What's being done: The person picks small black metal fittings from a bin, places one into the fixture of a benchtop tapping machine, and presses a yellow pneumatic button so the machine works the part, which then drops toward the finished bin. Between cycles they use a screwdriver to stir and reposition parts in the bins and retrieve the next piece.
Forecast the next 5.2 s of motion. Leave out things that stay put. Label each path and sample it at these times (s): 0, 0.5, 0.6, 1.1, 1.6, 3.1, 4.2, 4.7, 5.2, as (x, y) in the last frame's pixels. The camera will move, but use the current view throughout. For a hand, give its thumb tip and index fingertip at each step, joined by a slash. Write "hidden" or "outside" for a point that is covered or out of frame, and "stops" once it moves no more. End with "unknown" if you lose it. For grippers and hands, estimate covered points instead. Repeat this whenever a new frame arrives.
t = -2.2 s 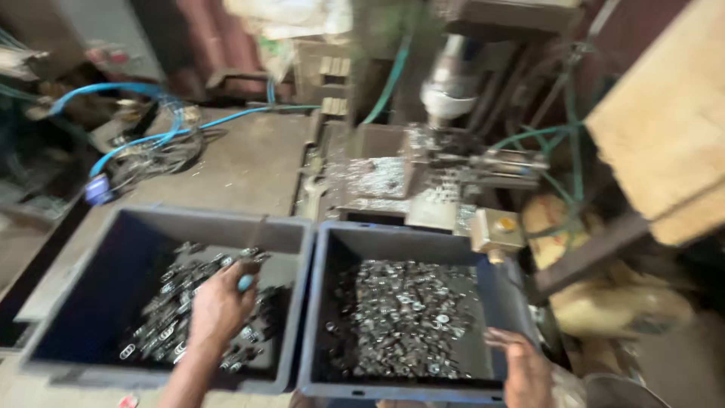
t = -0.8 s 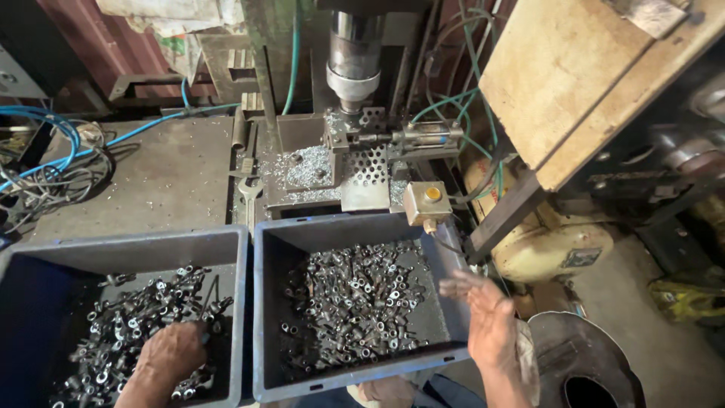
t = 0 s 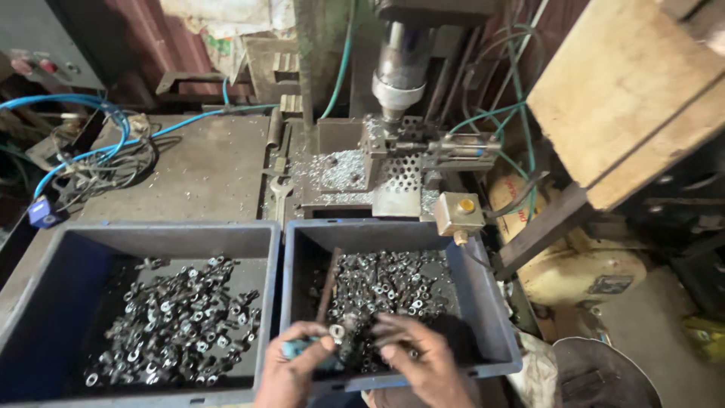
blue-handled screwdriver: (323, 308) (352, 313) (333, 311) (324, 308) (320, 292) (327, 322) (333, 318) (330, 311) (272, 301)
small black metal fitting: (338, 335) (419, 317) (458, 303) (491, 293) (480, 300) (416, 201) (394, 147) stops
left hand: (329, 344)/(325, 335) (356, 348)/(353, 336) (332, 345)/(335, 331) (315, 345)/(319, 316) (320, 304)/(317, 285) (319, 341)/(325, 322) (322, 343)/(327, 324) (323, 351)/(331, 317) (285, 317)/(276, 301)
right hand: (388, 352)/(383, 324) (424, 325)/(420, 308) (457, 314)/(456, 298) (487, 307)/(492, 294) (484, 315)/(485, 307) (424, 213)/(421, 203) (464, 218)/(472, 210) (439, 263)/(454, 225) (461, 340)/(514, 294)

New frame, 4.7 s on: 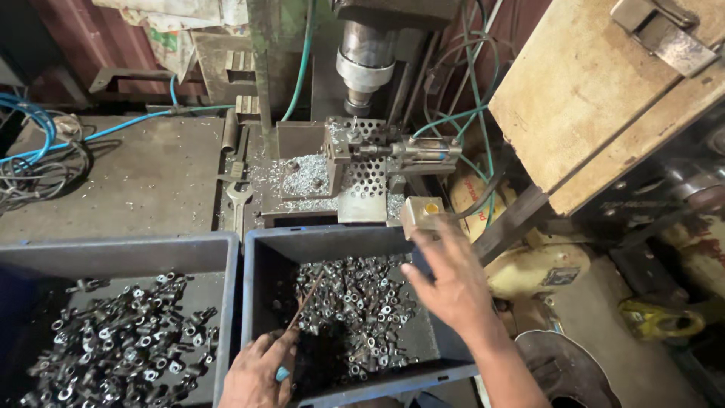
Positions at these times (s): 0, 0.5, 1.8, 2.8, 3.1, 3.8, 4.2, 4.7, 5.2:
blue-handled screwdriver: (294, 323) (229, 318) (101, 324) (302, 326) (304, 333) (331, 351) (314, 325) (317, 366) (316, 195)
small black metal fitting: hidden hidden hidden (355, 360) (358, 362) (366, 382) (425, 319) (458, 292) (445, 299)
left hand: (288, 366)/(295, 330) (245, 334)/(234, 317) (115, 371)/(118, 355) (342, 369)/(341, 366) (344, 372)/(343, 365) (346, 381)/(352, 365) (310, 383)/(306, 324) (310, 387)/(312, 360) (307, 201)/(310, 190)
right hand: (405, 268)/(419, 229) (429, 344)/(477, 295) (423, 338)/(473, 302) (353, 378)/(347, 340) (356, 376)/(351, 345) (372, 377)/(363, 364) (430, 332)/(430, 317) (461, 310)/(464, 301) (444, 314)/(446, 306)

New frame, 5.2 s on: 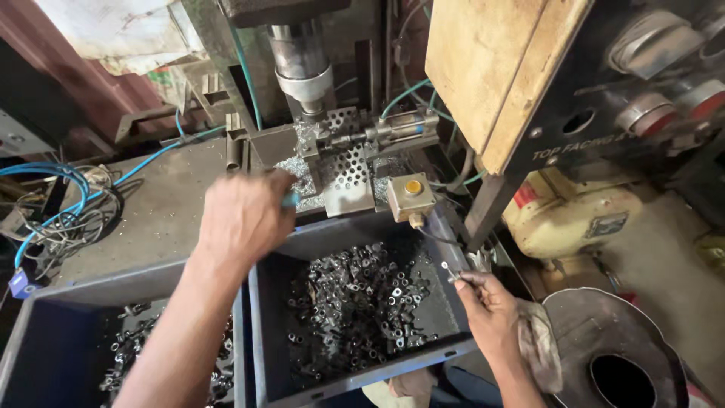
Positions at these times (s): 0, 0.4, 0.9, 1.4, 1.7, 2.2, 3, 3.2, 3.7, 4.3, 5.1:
blue-handled screwdriver: (291, 195) (324, 156) (309, 351) (330, 330) (336, 326) (340, 326) (331, 328) (324, 327) (283, 319) (219, 340) (221, 335)
small black metal fitting: (450, 272) (449, 272) (422, 245) (338, 144) (342, 142) (339, 143) (324, 142) stops
left hand: (283, 202)/(285, 191) (310, 170)/(304, 165) (306, 365)/(310, 338) (328, 357)/(325, 337) (330, 356)/(329, 340) (335, 350)/(334, 343) (333, 380)/(328, 335) (333, 389)/(323, 331) (293, 349)/(282, 327) (207, 363)/(212, 359) (214, 364)/(212, 352)
right hand: (460, 286)/(461, 277) (462, 287)/(462, 277) (448, 253)/(448, 246) (359, 145)/(363, 147) (364, 143)/(368, 144) (364, 140)/(368, 141) (418, 195)/(430, 186) (404, 310)/(406, 302) (421, 321)/(418, 302) (403, 333)/(405, 314) (401, 334)/(403, 314)

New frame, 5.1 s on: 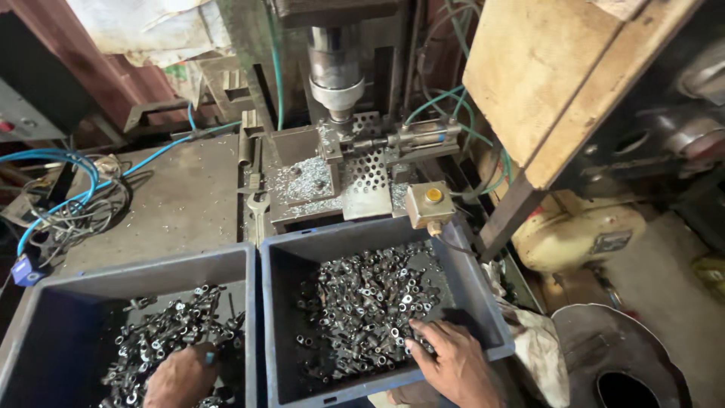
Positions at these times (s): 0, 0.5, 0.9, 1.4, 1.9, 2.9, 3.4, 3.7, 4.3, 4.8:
blue-handled screwdriver: (223, 334) (305, 328) (350, 337) (364, 337) (338, 330) (318, 336) (320, 157) (343, 152) (317, 169) (325, 340)
small black metal fitting: hidden (325, 368) (366, 373) (381, 363) (428, 324) (456, 286) (458, 285) (461, 284) (463, 281) (396, 215)
left hand: (216, 364)/(213, 351) (318, 372)/(319, 365) (361, 375)/(361, 370) (371, 376)/(372, 361) (350, 368)/(347, 355) (320, 353)/(314, 329) (297, 177)/(303, 171) (318, 150)/(316, 161) (331, 178)/(327, 163) (324, 370)/(324, 338)
right hand: (410, 343)/(413, 322) (368, 376)/(362, 341) (373, 393)/(368, 357) (391, 367)/(382, 353) (440, 324)/(432, 309) (468, 298)/(467, 286) (464, 301)/(465, 290) (465, 299)/(466, 289) (471, 296)/(471, 283) (419, 224)/(415, 212)

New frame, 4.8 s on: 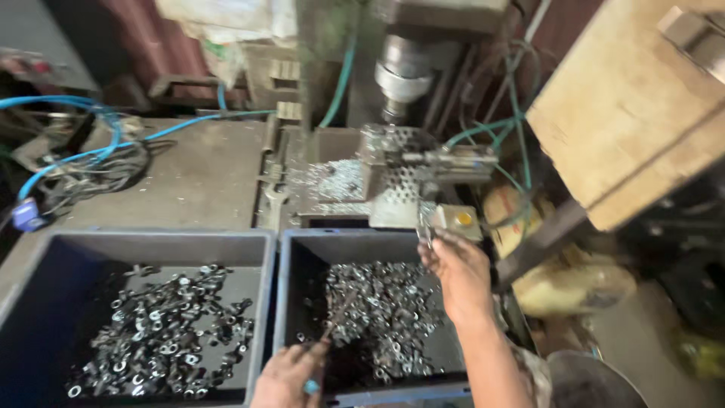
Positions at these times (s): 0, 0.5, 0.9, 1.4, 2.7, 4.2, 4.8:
blue-handled screwdriver: (323, 343) (333, 333) (336, 332) (328, 335) (273, 317) (165, 278) (281, 321)
small black metal fitting: (427, 232) (395, 164) (391, 157) stops
left hand: (317, 374)/(323, 341) (324, 364)/(332, 343) (324, 357)/(330, 342) (320, 384)/(325, 339) (280, 337)/(273, 319) (185, 308)/(176, 307) (326, 354)/(315, 358)
right hand: (438, 245)/(435, 233) (407, 166)/(409, 166) (413, 175)/(412, 170) (450, 232)/(466, 219) (509, 328)/(488, 316) (426, 350)/(431, 321) (389, 369)/(396, 327)

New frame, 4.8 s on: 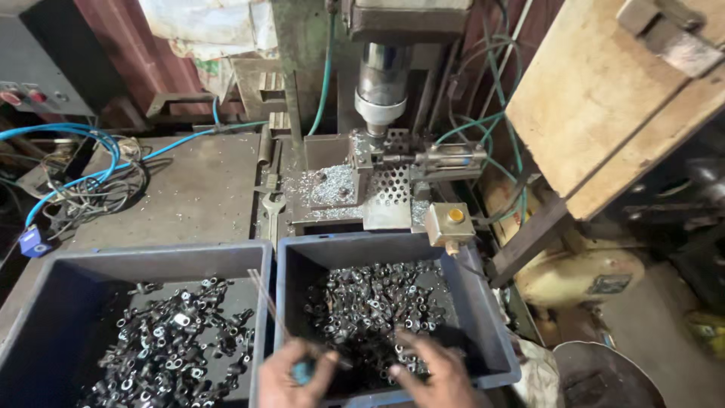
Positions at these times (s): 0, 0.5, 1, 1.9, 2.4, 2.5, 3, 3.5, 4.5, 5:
blue-handled screwdriver: (283, 329) (319, 336) (330, 322) (371, 171) (347, 169) (337, 207) (336, 347) (342, 342) (334, 336) (328, 329)
small black metal fitting: (342, 363) (373, 365) (479, 307) (480, 309) (480, 308) (480, 307) (418, 236) (386, 165) (379, 159) (379, 159)
left hand: (329, 359)/(319, 364) (366, 360)/(358, 367) (330, 372)/(323, 314) (352, 168)/(350, 174) (353, 185)/(348, 172) (340, 216)/(339, 204) (330, 371)/(334, 346) (336, 365)/(338, 349) (329, 380)/(334, 341) (329, 367)/(327, 335)
right hand: (393, 371)/(397, 328) (378, 383)/(375, 356) (483, 329)/(486, 310) (481, 326)/(483, 320) (482, 325)/(483, 318) (483, 324)/(484, 316) (433, 245)/(430, 235) (396, 167)/(399, 167) (450, 228)/(460, 209) (494, 256)/(471, 210)

